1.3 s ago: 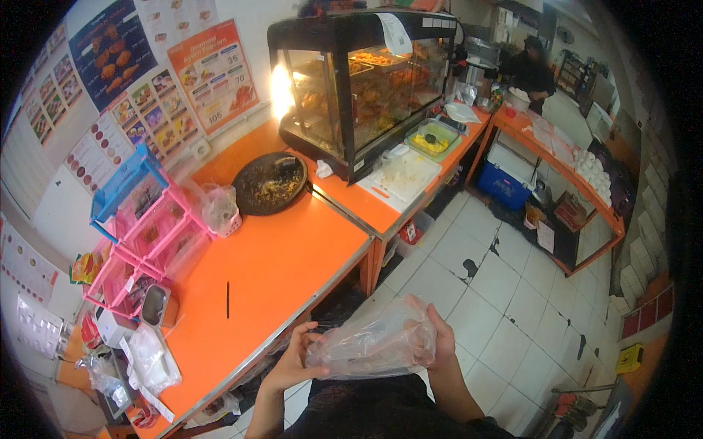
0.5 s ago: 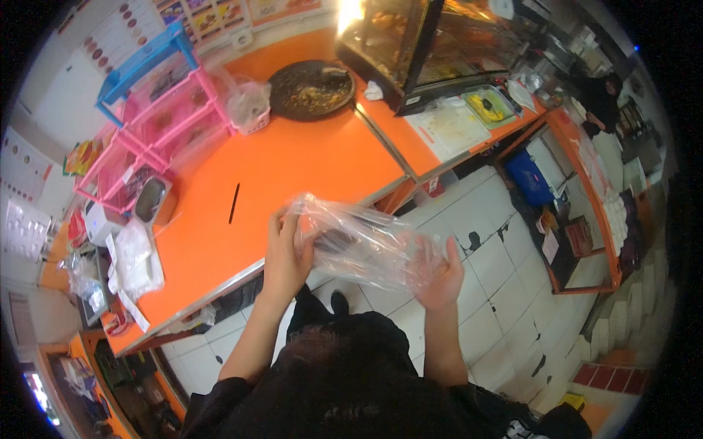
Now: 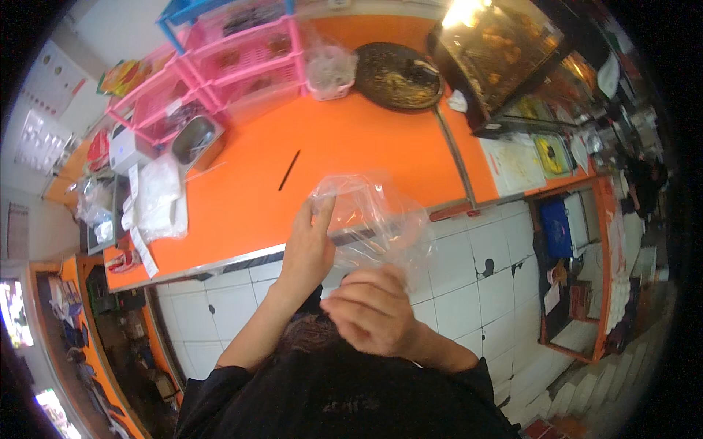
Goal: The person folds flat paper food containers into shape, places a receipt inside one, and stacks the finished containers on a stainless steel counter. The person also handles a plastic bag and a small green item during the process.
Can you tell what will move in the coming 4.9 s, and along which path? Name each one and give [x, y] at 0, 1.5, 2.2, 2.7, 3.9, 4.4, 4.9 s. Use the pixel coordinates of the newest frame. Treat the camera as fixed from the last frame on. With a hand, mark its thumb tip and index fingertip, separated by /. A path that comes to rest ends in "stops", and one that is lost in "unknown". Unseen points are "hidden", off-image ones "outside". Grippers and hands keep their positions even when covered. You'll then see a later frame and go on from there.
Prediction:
clear plastic bag: [368, 225] [228, 211] [231, 209] [228, 207] [221, 174] hidden hidden
left hand: [320, 239]/[328, 192] [229, 227]/[227, 198] [225, 217]/[225, 202] [223, 223]/[228, 206] [345, 296]/[347, 284] [431, 296]/[430, 289] [446, 301]/[447, 293]
right hand: [342, 299]/[335, 293] [237, 223]/[236, 214] [244, 220]/[243, 209] [216, 248]/[215, 240] [370, 372]/[368, 368] [423, 367]/[422, 368] [469, 354]/[470, 351]

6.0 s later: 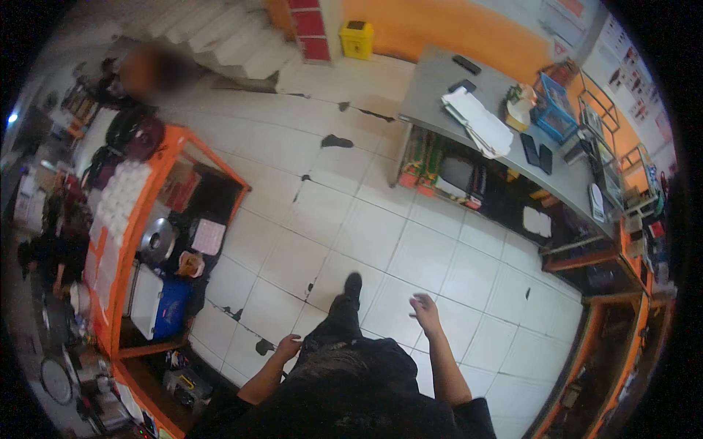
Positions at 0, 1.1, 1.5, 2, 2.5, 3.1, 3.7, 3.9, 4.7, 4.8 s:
orange, green and white paper food container: hidden [484, 135] [484, 135] [482, 136] [489, 133] [475, 94] [492, 112] [495, 108] [497, 116] [503, 123]
left hand: [302, 344]/[300, 338] [425, 187]/[423, 182] [443, 169]/[440, 164] [459, 157]/[456, 153] [474, 147]/[471, 143] [476, 114]/[472, 120] [482, 123]/[471, 123] [483, 111]/[476, 113] [502, 136]/[493, 132] [500, 134]/[490, 130]
right hand: [411, 301]/[413, 297] [487, 147]/[497, 134] [482, 147]/[490, 133] [488, 136]/[486, 133] [493, 132]/[490, 124] [500, 127]/[496, 121] [518, 114]/[518, 106] [520, 112]/[519, 108] [514, 117]/[509, 112] [517, 115]/[513, 111]

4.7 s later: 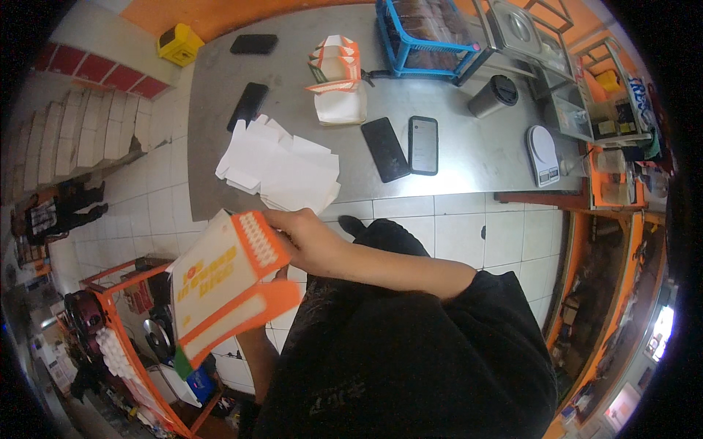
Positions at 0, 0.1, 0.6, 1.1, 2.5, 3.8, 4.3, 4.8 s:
orange, green and white paper food container: [228, 283] [236, 302] [217, 273] [219, 268] [239, 242] [239, 240] [257, 227] [270, 240]
left hand: [269, 266]/[260, 256] [264, 267]/[254, 256] [261, 272]/[244, 254] [246, 262]/[229, 247] [251, 250]/[247, 236] [260, 244]/[256, 232] [285, 248]/[275, 225] [277, 252]/[283, 236]
right hand: [266, 235]/[256, 227] [264, 239]/[255, 232] [256, 270]/[258, 264] [261, 273]/[261, 272] [272, 255]/[267, 244] [276, 248]/[277, 239] [286, 237]/[299, 224] [297, 296]/[293, 254]

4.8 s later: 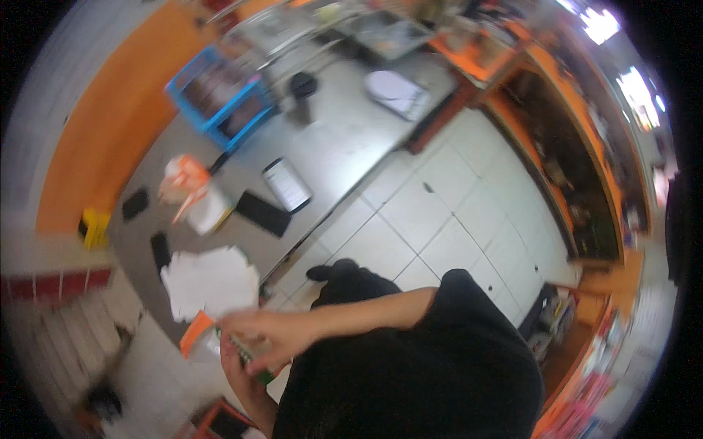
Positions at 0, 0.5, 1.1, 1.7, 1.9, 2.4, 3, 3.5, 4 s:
orange, green and white paper food container: [218, 342] [357, 300] [524, 266] [581, 238] [595, 224] [604, 203] [613, 180] [613, 169] [612, 166]
left hand: [237, 346]/[236, 332] [327, 292]/[346, 285] [516, 261]/[514, 259] [579, 243]/[577, 241] [593, 237]/[592, 234] [601, 221]/[600, 215] [617, 198]/[615, 194] [619, 184]/[617, 181] [618, 181]/[616, 178]
right hand: [255, 368]/[227, 343] [365, 355]/[358, 340] [523, 306]/[528, 296] [581, 258]/[582, 257] [593, 249]/[594, 248] [607, 226]/[605, 225] [617, 201]/[616, 200] [620, 187]/[619, 186] [619, 183]/[619, 183]

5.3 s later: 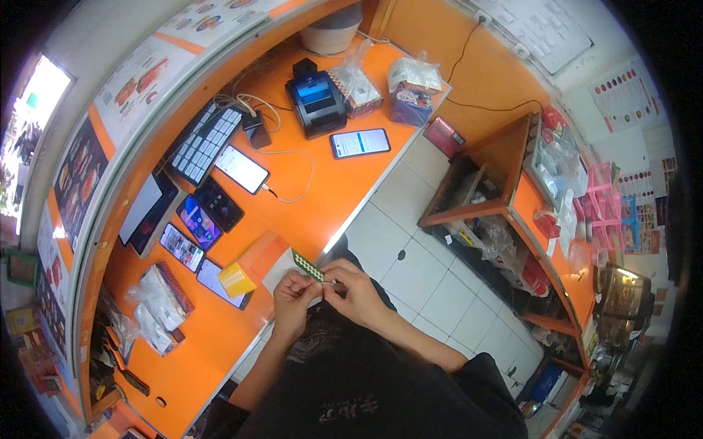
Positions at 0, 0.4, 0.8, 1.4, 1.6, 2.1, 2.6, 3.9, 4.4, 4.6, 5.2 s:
orange, green and white paper food container: [269, 269] [263, 221] [279, 168] [301, 152] [325, 135] hidden hidden [410, 123] [408, 118] [401, 116] [360, 90]
bagged blue takeaway box with receipt: [414, 91] [414, 91] [414, 91] [411, 87] [419, 81] [411, 76] [401, 92] [405, 63] outside outside outside
left hand: [318, 285]/[307, 284] [310, 243]/[299, 242] [323, 192]/[313, 191] [309, 179]/[300, 172] [339, 162]/[339, 147] [411, 140]/[408, 135] [408, 156]/[406, 146] [416, 138]/[420, 122] [404, 137]/[407, 107] [395, 136]/[395, 110] [346, 113]/[338, 91]
right hand: [325, 287]/[326, 279] [320, 236]/[321, 229] [330, 182]/[329, 177] [418, 80]/[423, 76] [433, 66]/[428, 69] [427, 84]/[425, 70] [426, 111]/[427, 102] [421, 27]/[421, 33] unknown

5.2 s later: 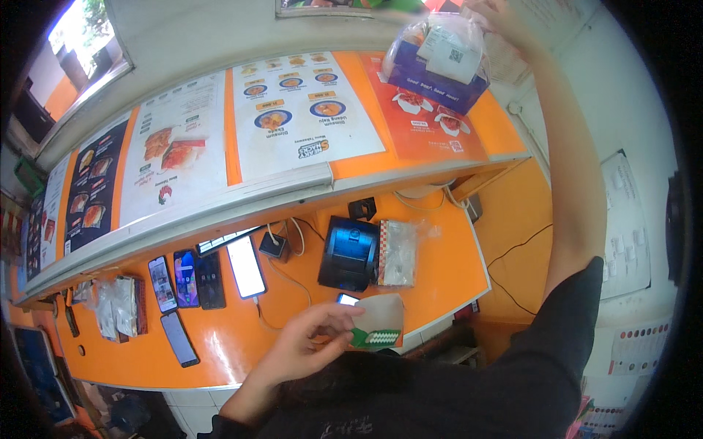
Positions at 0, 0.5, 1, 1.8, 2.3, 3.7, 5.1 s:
orange, green and white paper food container: [377, 324] [356, 260] [327, 297] [283, 309] [264, 323] [165, 427] outside
left hand: [346, 339]/[355, 312] [314, 307]/[301, 292] [339, 329]/[332, 320] [322, 322]/[315, 308] [310, 338]/[309, 322] [195, 418]/[190, 421] outside
right hand: [467, 0]/[468, 4] [357, 321]/[354, 299] [352, 325]/[355, 316] [337, 326]/[336, 319] [323, 339]/[327, 335] [192, 412]/[193, 410] outside

